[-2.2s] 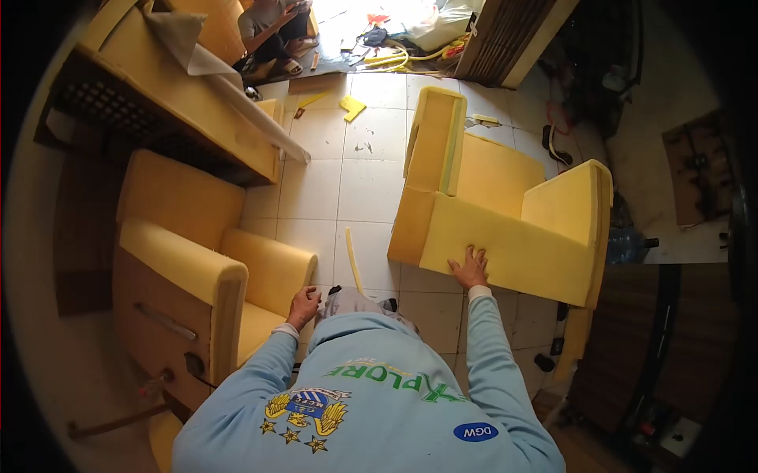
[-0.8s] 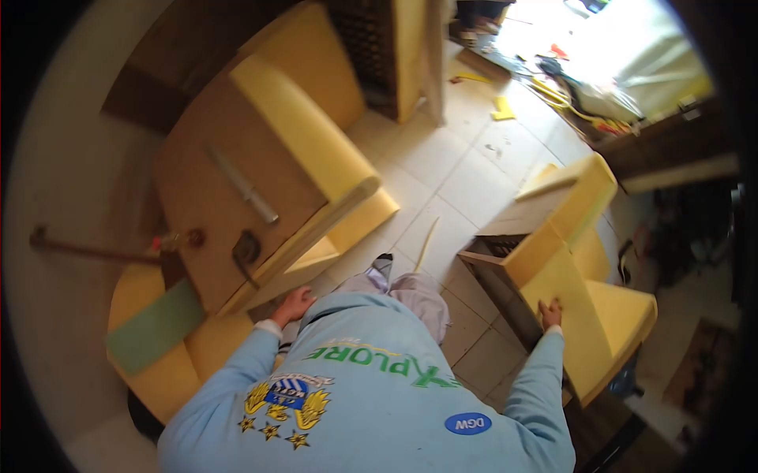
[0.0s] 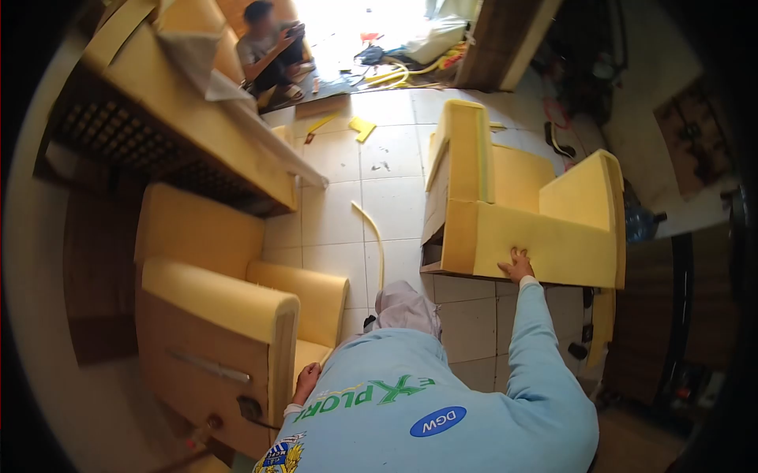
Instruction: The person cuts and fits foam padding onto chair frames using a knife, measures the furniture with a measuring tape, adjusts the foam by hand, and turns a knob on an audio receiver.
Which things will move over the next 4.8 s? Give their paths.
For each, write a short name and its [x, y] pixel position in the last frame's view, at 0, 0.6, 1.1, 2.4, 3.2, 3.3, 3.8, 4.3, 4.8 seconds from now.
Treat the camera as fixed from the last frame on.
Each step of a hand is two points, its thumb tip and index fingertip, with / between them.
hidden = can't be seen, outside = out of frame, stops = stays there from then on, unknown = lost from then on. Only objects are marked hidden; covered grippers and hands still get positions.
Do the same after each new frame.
left hand: [319, 362]/[319, 363] [316, 229]/[315, 238] [280, 163]/[278, 168] [280, 177]/[276, 182] [290, 129]/[289, 133] [292, 134]/[295, 136] [398, 124]/[407, 117] [458, 220]/[467, 207] [476, 248]/[492, 224]
right hand: [498, 265]/[514, 247] [493, 253]/[513, 243] [457, 213]/[494, 218] [460, 212]/[494, 215] [396, 193]/[406, 210] [391, 192]/[400, 210] [361, 275]/[365, 287] [377, 353]/[378, 360] [374, 345]/[370, 350]

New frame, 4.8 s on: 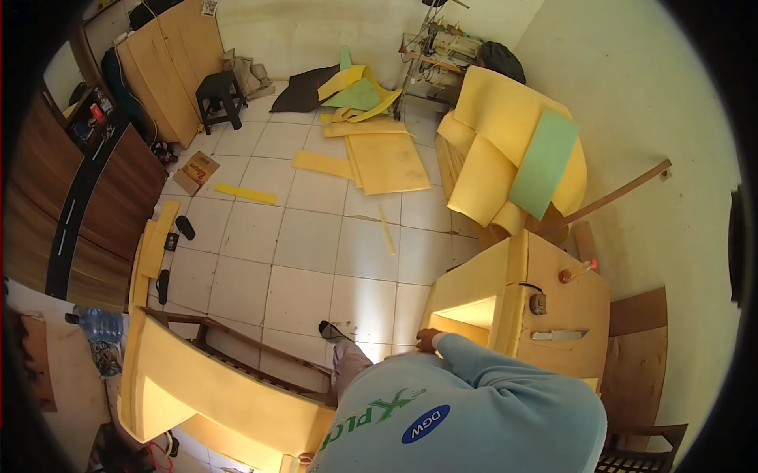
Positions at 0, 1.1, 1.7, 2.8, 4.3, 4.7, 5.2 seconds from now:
left hand: [306, 421]/[284, 434] [272, 373]/[283, 406] [275, 363]/[284, 398] [250, 268]/[266, 278] [247, 309]/[254, 314] [256, 315]/[262, 324] [261, 317]/[268, 322]
right hand: [414, 347]/[416, 338] [356, 231]/[354, 229] [284, 199]/[284, 203] [168, 223]/[170, 229] [162, 252]/[163, 257] [168, 252]/[171, 255] [172, 264]/[176, 266]

